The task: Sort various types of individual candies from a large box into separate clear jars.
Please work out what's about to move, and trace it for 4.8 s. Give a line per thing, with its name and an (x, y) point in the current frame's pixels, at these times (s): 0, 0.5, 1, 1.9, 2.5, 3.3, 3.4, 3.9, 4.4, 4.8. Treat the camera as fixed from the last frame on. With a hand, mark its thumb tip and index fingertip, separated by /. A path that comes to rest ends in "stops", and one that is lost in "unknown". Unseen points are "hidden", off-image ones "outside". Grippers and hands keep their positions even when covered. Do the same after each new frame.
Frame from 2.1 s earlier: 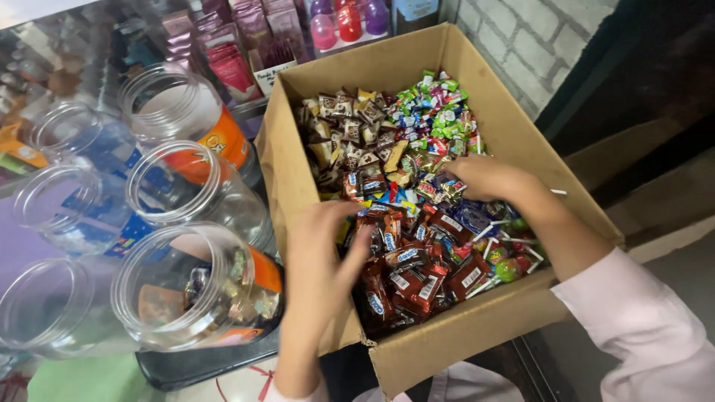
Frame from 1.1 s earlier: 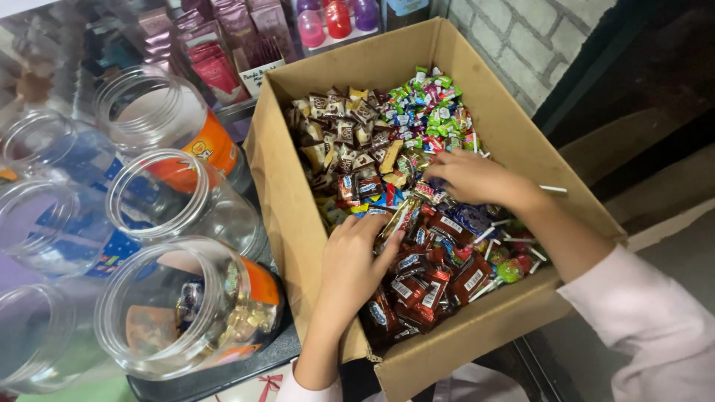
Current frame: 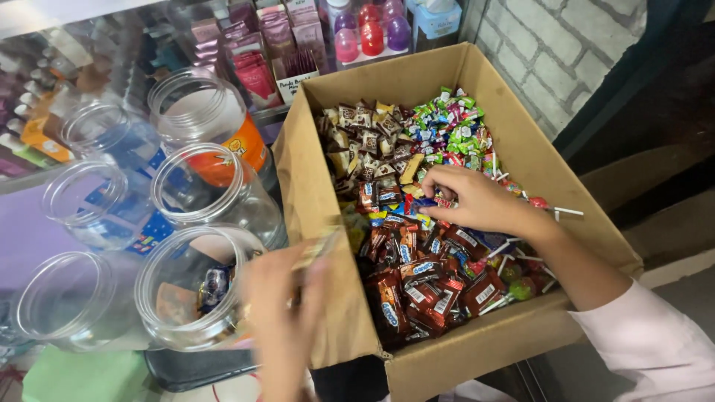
gold Twix mini bar: (316, 248) (207, 262) (207, 262) (207, 262) (207, 262) (207, 262) (207, 262) (207, 262) hidden hidden
dark blue wrapped candy: (431, 202) (414, 218) (354, 238) (211, 288) (211, 288) (211, 288) (211, 288) (211, 288) hidden hidden
gold Twix mini bar: (412, 169) (412, 169) (412, 169) (412, 169) (411, 178) (397, 189) (395, 192) (389, 194) (204, 261) (215, 254)
gold Twix mini bar: hidden hidden hidden (412, 190) (412, 190) (417, 187) (418, 186) (420, 185) (424, 179) (408, 216)
left hand: (318, 265)/(304, 249) (337, 267)/(319, 238) (354, 259)/(340, 236) (397, 215)/(395, 197) (390, 217)/(391, 204) (392, 205)/(378, 199) (391, 205)/(378, 199) (387, 205)/(373, 200) (226, 284)/(193, 281) (340, 266)/(310, 237)
right hand: (425, 216)/(433, 198) (423, 227)/(428, 209) (431, 231)/(422, 205) (427, 186)/(427, 180) (426, 175)/(415, 168) (421, 194)/(418, 170) (420, 205)/(414, 179) (422, 186)/(423, 180) (433, 176)/(436, 171) (430, 196)/(427, 192)

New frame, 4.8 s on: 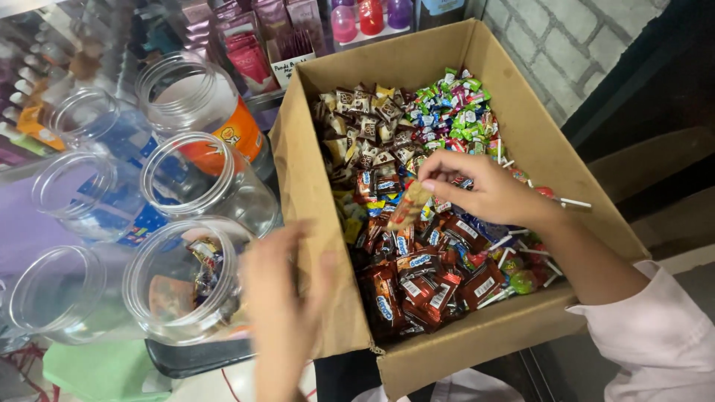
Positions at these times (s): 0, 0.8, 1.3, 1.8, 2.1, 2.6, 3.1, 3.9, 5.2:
gold Twix mini bar: (409, 207) (240, 251) (226, 269) (226, 269) (226, 269) (226, 269) (226, 269) (226, 269) hidden
brown Milky Way mini bar: hidden hidden hidden hidden hidden (428, 222) (413, 212) (409, 212) (202, 285)
gold Twix mini bar: hidden hidden hidden hidden hidden hidden hidden (433, 149) (406, 201)
left hand: (331, 260)/(300, 231) (251, 262)/(237, 257) (371, 232)/(357, 205) (415, 220)/(408, 199) (410, 216)/(404, 200) (418, 225)/(409, 210) (408, 219)/(397, 204) (406, 218)/(393, 207) (316, 253)/(296, 221)
right hand: (428, 188)/(425, 183) (418, 200)/(407, 192) (425, 174)/(423, 163) (442, 183)/(416, 179) (441, 172)/(426, 164) (438, 205)/(431, 202) (438, 167)/(429, 141) (447, 169)/(435, 162) (424, 197)/(415, 177)

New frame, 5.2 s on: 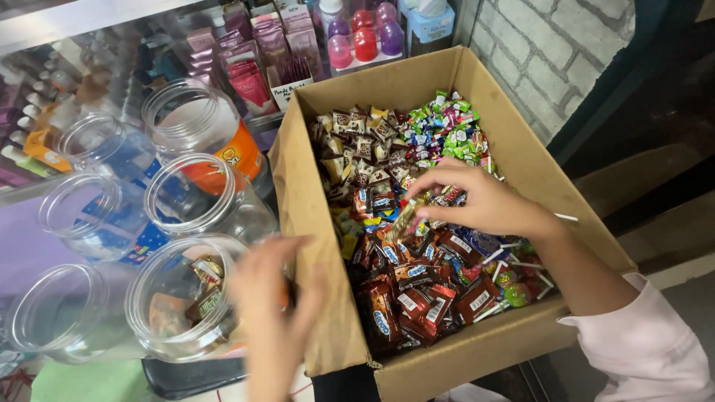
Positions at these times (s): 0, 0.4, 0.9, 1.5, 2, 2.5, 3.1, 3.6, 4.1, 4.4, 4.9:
gold Twix mini bar: (404, 219) (402, 237) (161, 288) hidden hidden hidden hidden hidden hidden hidden hidden
gold Twix mini bar: hidden hidden (439, 213) hidden hidden (397, 232) (402, 235) (402, 234) (194, 280) (200, 300) (200, 300)
gold Twix mini bar: hidden hidden hidden hidden hidden hidden (445, 195) (438, 193) (417, 214) (411, 235) (293, 271)
left hand: (318, 272)/(297, 241) (399, 256)/(387, 237) (170, 305)/(141, 307) (410, 245)/(405, 226) (409, 246)/(399, 221) (410, 241)/(393, 224) (403, 240)/(392, 231) (400, 243)/(388, 233) (200, 286)/(166, 272) (367, 276)/(345, 244) (311, 281)/(286, 262)
right hand: (422, 215)/(413, 196) (430, 228)/(413, 209) (422, 189)/(414, 180) (447, 230)/(426, 218) (436, 208)/(425, 196) (421, 228)/(412, 224) (464, 197)/(443, 179) (447, 201)/(440, 182) (427, 226)/(422, 208) (420, 244)/(412, 228) (424, 239)/(409, 223)

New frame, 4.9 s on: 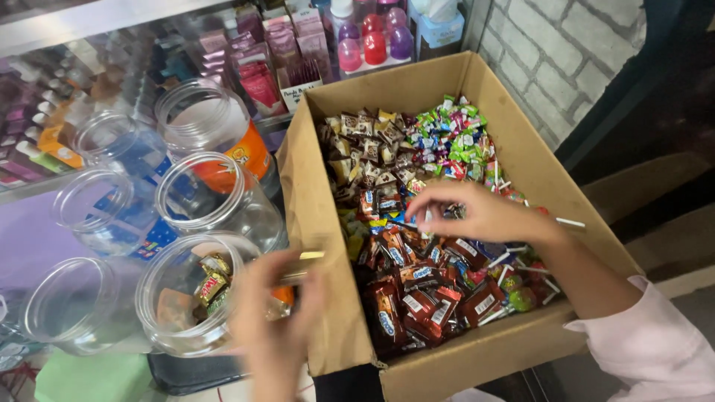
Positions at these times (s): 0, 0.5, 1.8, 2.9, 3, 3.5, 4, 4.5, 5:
gold Twix mini bar: (417, 186) (417, 186) (400, 231) (397, 231) (395, 232) (284, 268) (204, 319) (204, 319) hidden
gold Twix mini bar: hidden hidden hidden hidden (425, 185) (429, 202) (417, 229) (402, 260) (209, 293)
left hand: (314, 276)/(291, 257) (351, 254)/(339, 232) (404, 236)/(393, 215) (402, 234)/(395, 223) (402, 234)/(395, 223) (292, 287)/(274, 265) (343, 279)/(325, 249) (402, 275)/(395, 252) (207, 296)/(183, 287)
right hand: (425, 237)/(411, 222) (418, 205)/(415, 195) (422, 219)/(415, 217) (414, 204)/(411, 200) (416, 197)/(412, 191) (426, 218)/(415, 199) (417, 242)/(406, 222) (423, 269)/(408, 246) (448, 229)/(457, 204)

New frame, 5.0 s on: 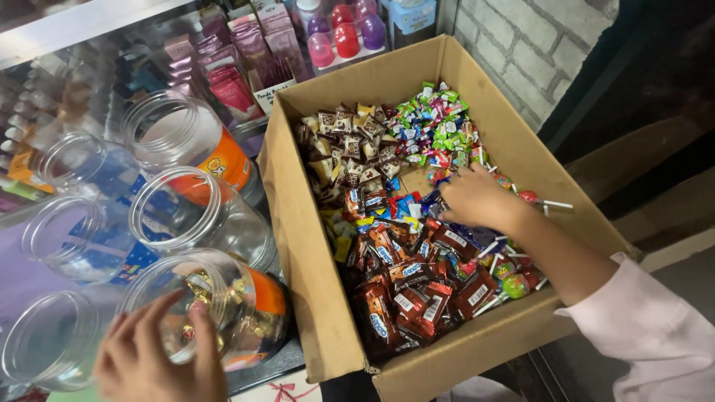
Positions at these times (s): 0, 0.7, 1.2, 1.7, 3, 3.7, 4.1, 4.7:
dark blue wrapped candy: hidden hidden hidden (428, 201) (389, 247) (154, 296) hidden hidden
left hand: (198, 305)/(172, 298) (404, 244)/(396, 222) (400, 242)/(389, 228) (395, 241)/(384, 230) (378, 266)/(357, 237) (178, 304)/(134, 301) (384, 234)/(372, 217) (400, 230)/(386, 211)
right hand: (438, 219)/(446, 194) (446, 208)/(447, 196) (411, 222)/(403, 219) (434, 222)/(440, 209) (415, 245)/(405, 233) (418, 228)/(406, 218) (420, 188)/(419, 180) (431, 197)/(421, 185)

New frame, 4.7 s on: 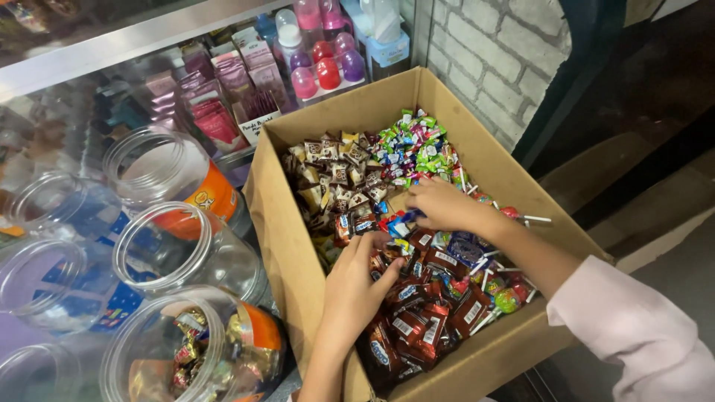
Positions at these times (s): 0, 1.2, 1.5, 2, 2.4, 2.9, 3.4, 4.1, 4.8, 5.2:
dark blue wrapped candy: (411, 214) (393, 241) (369, 259) hidden hidden hidden hidden hidden hidden hidden
dark blue wrapped candy: hidden (430, 236) (407, 239) (402, 253) (397, 268) (217, 322) (195, 354) hidden hidden hidden
left hand: (400, 259)/(385, 240) (398, 254)/(378, 246) (377, 268)/(359, 259) (189, 353)/(144, 343) (390, 297)/(367, 271) (239, 337)/(206, 331) (355, 283)/(339, 260) (419, 258)/(409, 244) (420, 256)/(411, 243) (423, 256)/(405, 241)
right hand: (423, 219)/(413, 208) (445, 242)/(439, 228) (417, 245)/(407, 231) (409, 254)/(404, 240) (408, 263)/(399, 250) (413, 242)/(397, 229) (415, 221)/(407, 212) (476, 222)/(459, 214) (468, 229)/(458, 223) (434, 259)/(426, 249)

